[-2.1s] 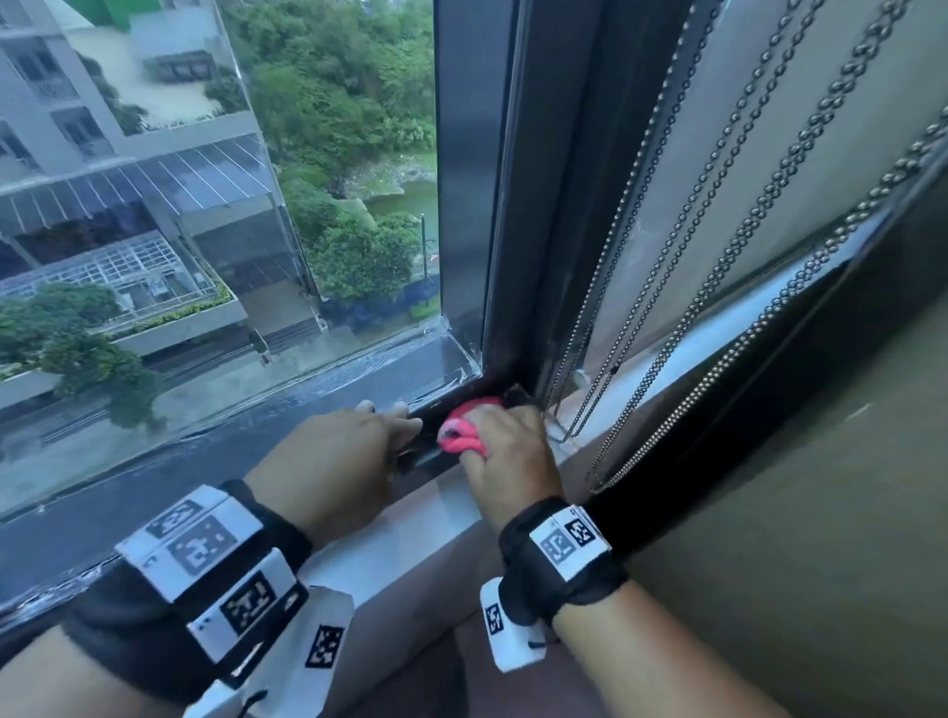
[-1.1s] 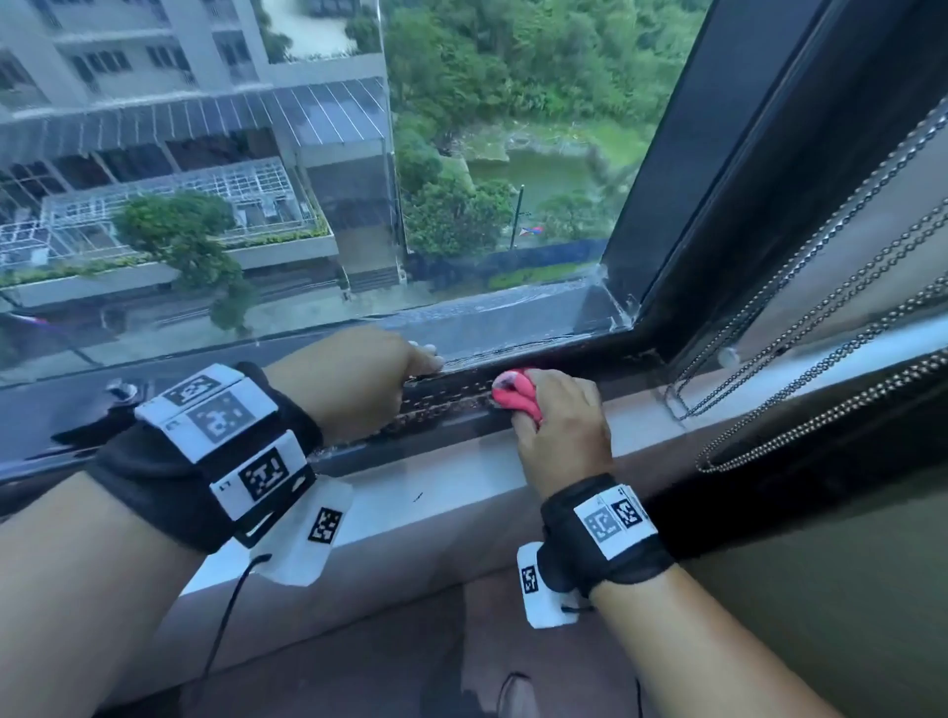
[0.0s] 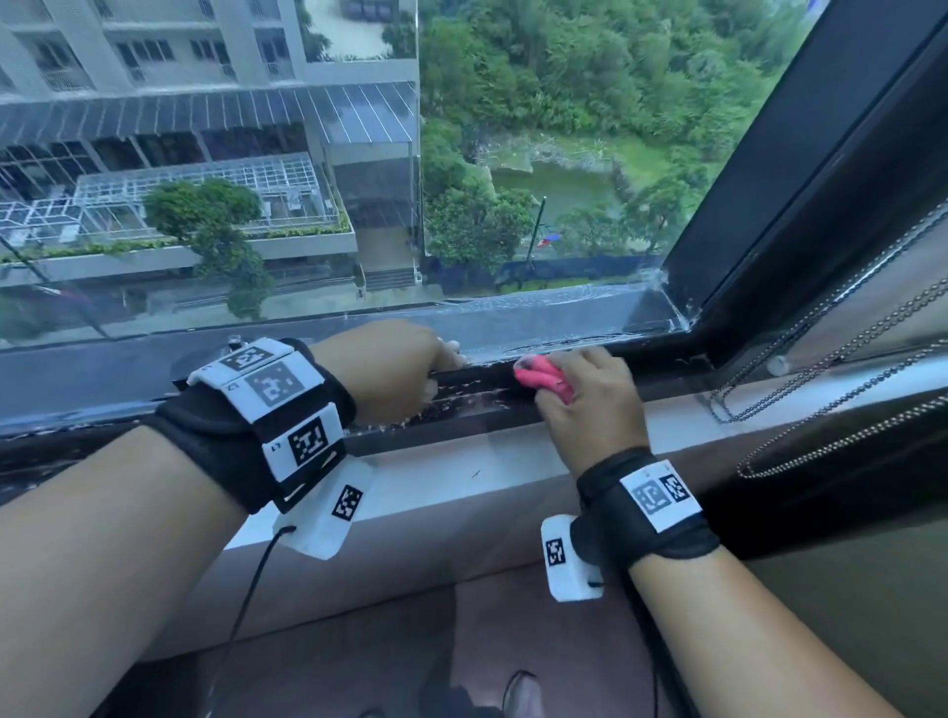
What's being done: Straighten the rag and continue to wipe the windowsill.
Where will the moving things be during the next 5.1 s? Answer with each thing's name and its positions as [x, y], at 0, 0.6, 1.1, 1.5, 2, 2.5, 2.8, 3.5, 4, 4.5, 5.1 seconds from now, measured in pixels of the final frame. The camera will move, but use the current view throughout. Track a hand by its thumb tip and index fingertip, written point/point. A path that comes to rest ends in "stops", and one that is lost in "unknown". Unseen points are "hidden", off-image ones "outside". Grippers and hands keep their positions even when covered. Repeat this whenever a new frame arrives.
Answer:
pink rag: [542, 376] [532, 383] [520, 371] [530, 373] [520, 392] [546, 376] [497, 388] [506, 388] [491, 379] [470, 381] [433, 392]
left hand: [422, 372]/[469, 356] [406, 374]/[465, 344] [408, 362]/[474, 343] [426, 364]/[481, 342] [445, 355]/[509, 331] [451, 357]/[510, 335] [439, 368]/[487, 344] [409, 350]/[452, 303] [378, 354]/[409, 322] [386, 348]/[421, 294] [377, 343]/[418, 307]
right hand: [539, 385]/[531, 368] [534, 390]/[542, 392] [520, 381]/[521, 370] [532, 385]/[532, 374] [517, 401]/[516, 388] [544, 388]/[553, 370] [504, 401]/[493, 390] [515, 402]/[501, 372] [494, 389]/[488, 370] [475, 390]/[471, 376] [434, 408]/[428, 388]

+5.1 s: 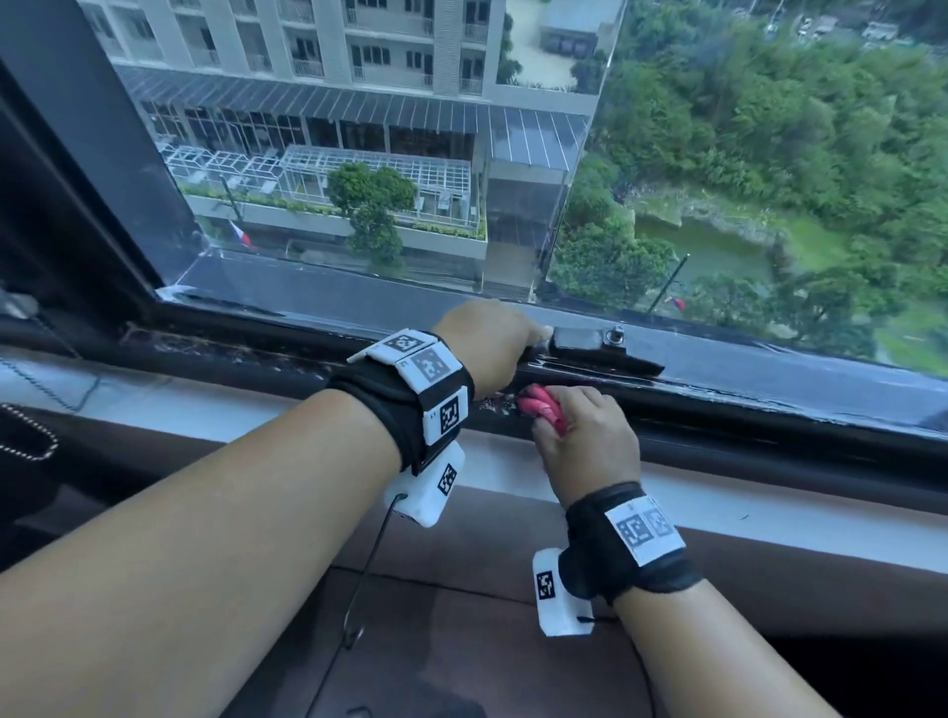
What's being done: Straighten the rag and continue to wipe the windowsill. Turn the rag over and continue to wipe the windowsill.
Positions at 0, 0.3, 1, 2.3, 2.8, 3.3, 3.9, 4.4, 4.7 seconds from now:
pink rag: [542, 407] [551, 410] [537, 384] [521, 366] [499, 356] [368, 389] [479, 430] [428, 390] [504, 423]
left hand: [507, 343]/[554, 321] [512, 351]/[532, 308] [513, 344]/[522, 355] [511, 387]/[517, 368] [496, 368]/[489, 344] [366, 387]/[367, 363] [469, 446]/[473, 429] [444, 427]/[438, 428] [498, 462]/[509, 446]
right hand: [539, 423]/[538, 402] [547, 396]/[550, 390] [595, 378]/[582, 373] [523, 383]/[526, 365] [517, 370]/[523, 353] [503, 367]/[501, 355] [546, 401]/[539, 400] [535, 402]/[531, 409] [525, 403]/[522, 409]

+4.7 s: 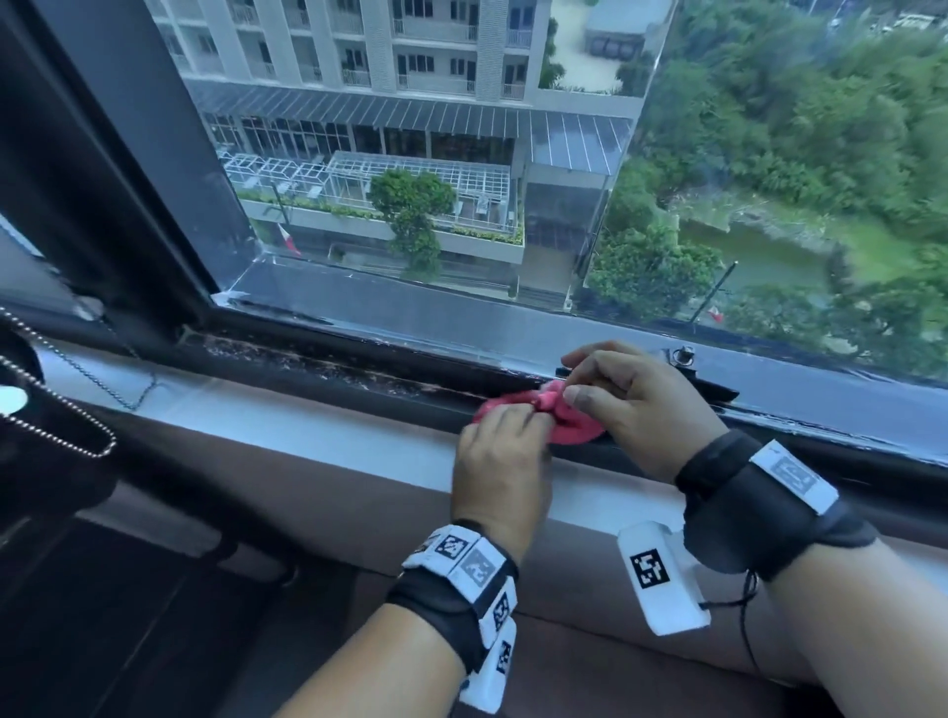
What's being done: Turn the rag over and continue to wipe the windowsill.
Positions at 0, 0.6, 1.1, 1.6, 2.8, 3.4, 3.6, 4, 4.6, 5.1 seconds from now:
pink rag: [545, 413] [570, 419] [582, 403] [485, 383] [359, 323] [365, 332] [372, 366] [242, 316] [246, 309] [321, 334]
left hand: [537, 452]/[549, 437] [552, 447]/[566, 432] [565, 411]/[581, 407] [459, 370]/[478, 371] [337, 337]/[344, 315] [339, 347]/[338, 327] [358, 398]/[364, 376] [223, 323]/[223, 318] [241, 308]/[225, 312] [320, 339]/[325, 337]
right hand: [569, 391]/[566, 397] [614, 365]/[602, 369] [605, 331]/[593, 343] [561, 333]/[562, 342] [487, 360]/[463, 322] [411, 366]/[373, 301] [364, 366]/[364, 306] [421, 382]/[388, 306] [445, 363]/[412, 302] [444, 371]/[410, 305]

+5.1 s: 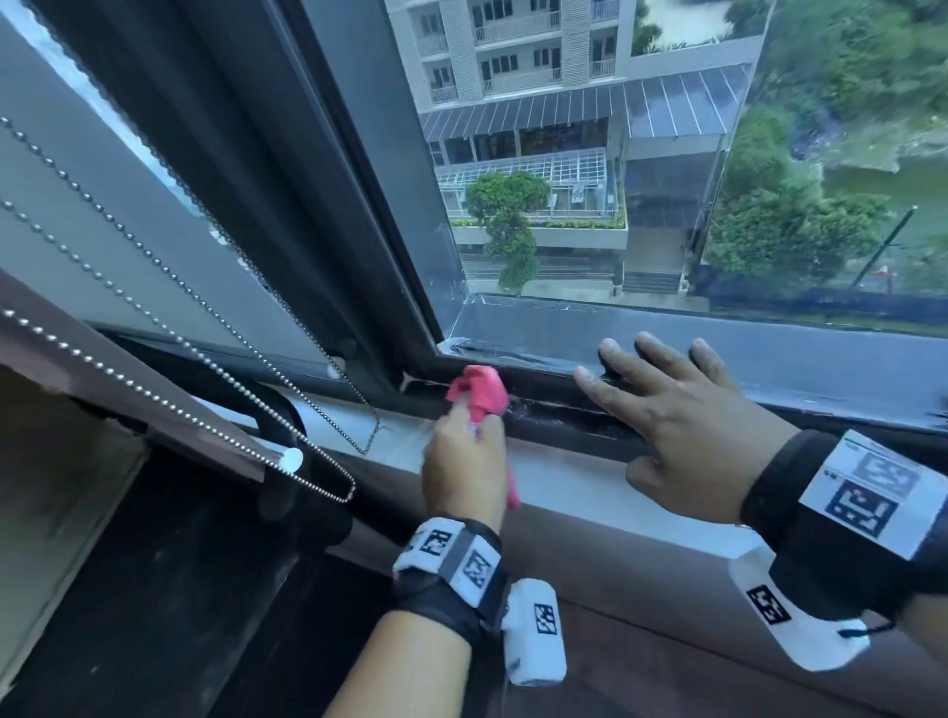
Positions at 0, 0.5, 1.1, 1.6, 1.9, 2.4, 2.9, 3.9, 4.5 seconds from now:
pink rag: [481, 400] [440, 382] [476, 378] [611, 426] [666, 436] [708, 462] [740, 471] [446, 404] [482, 438]
left hand: [483, 407]/[484, 401] [460, 421]/[449, 405] [471, 415]/[478, 378] [585, 432]/[607, 412] [617, 427]/[653, 398] [670, 435]/[697, 425] [702, 439]/[719, 440] [419, 424]/[423, 390] [472, 440]/[453, 413]
right hand: [637, 455]/[578, 370] [641, 459]/[586, 368] [632, 455]/[583, 364] [612, 428]/[581, 355] [673, 368]/[640, 310] [687, 398]/[640, 340] [697, 407]/[632, 352] [681, 425]/[623, 365] [689, 430]/[629, 369]

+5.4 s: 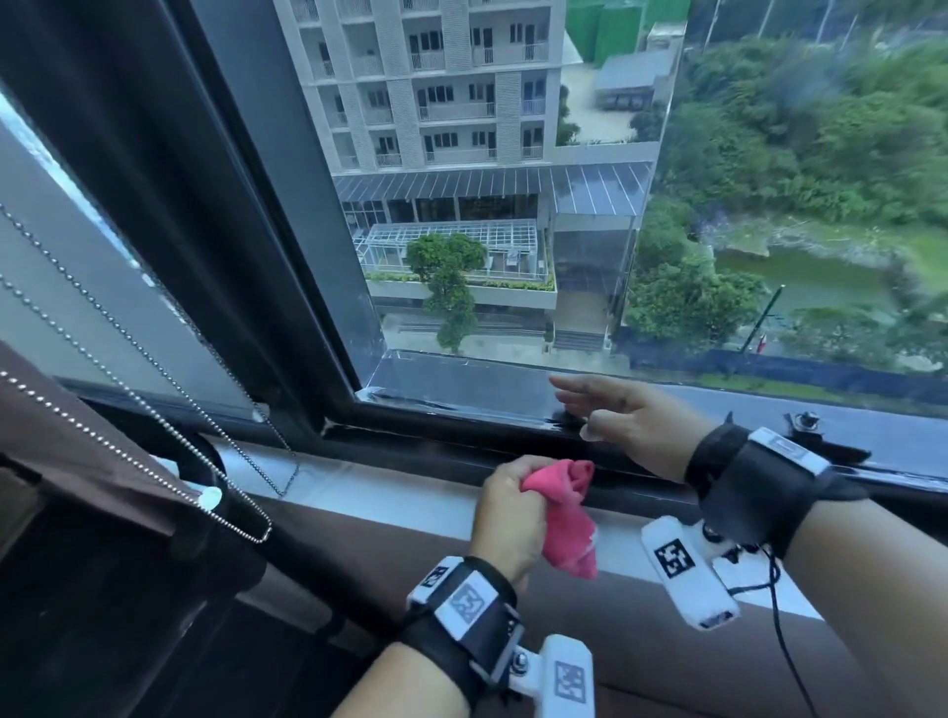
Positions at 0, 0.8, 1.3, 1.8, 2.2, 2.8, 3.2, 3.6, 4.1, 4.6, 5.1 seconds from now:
pink rag: [563, 512] [520, 515] [314, 442] [426, 447] [573, 474] [715, 490] [773, 488] [838, 494] outside outside outside
left hand: [562, 499]/[582, 474] [505, 524]/[537, 487] [327, 450]/[307, 443] [438, 461]/[422, 432] [586, 500]/[574, 460] [731, 513]/[715, 473] [791, 505]/[781, 482] [859, 512]/[847, 500] outside outside outside
right hand: [588, 431]/[547, 388] [521, 528]/[540, 488] [503, 510]/[499, 480] [601, 474]/[558, 418] [693, 490]/[639, 433] [834, 533]/[782, 461] [894, 524]/[827, 459] outside/[918, 452] outside outside outside

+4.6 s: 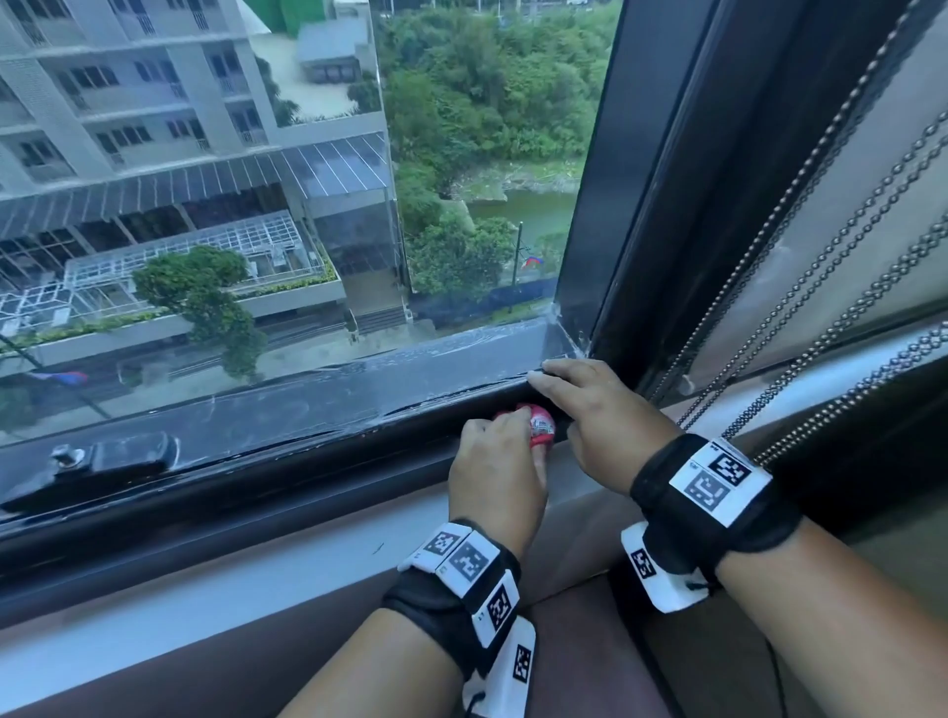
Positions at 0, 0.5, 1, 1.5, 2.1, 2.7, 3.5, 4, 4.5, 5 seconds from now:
pink rag: [536, 423] [557, 432] [549, 400] [423, 363] [431, 355] [211, 406] [64, 450] outside outside outside
left hand: [544, 433]/[540, 421] [549, 428]/[548, 422] [552, 399]/[547, 405] [387, 376]/[406, 405] [296, 472]/[309, 418] [174, 489]/[193, 468] [26, 529]/[49, 530] outside outside outside
right hand: [581, 416]/[532, 377] [574, 427]/[532, 384] [564, 440]/[563, 361] [439, 395]/[416, 323] [444, 375]/[433, 324] [224, 407]/[207, 380] [68, 444]/[83, 434] outside outside outside

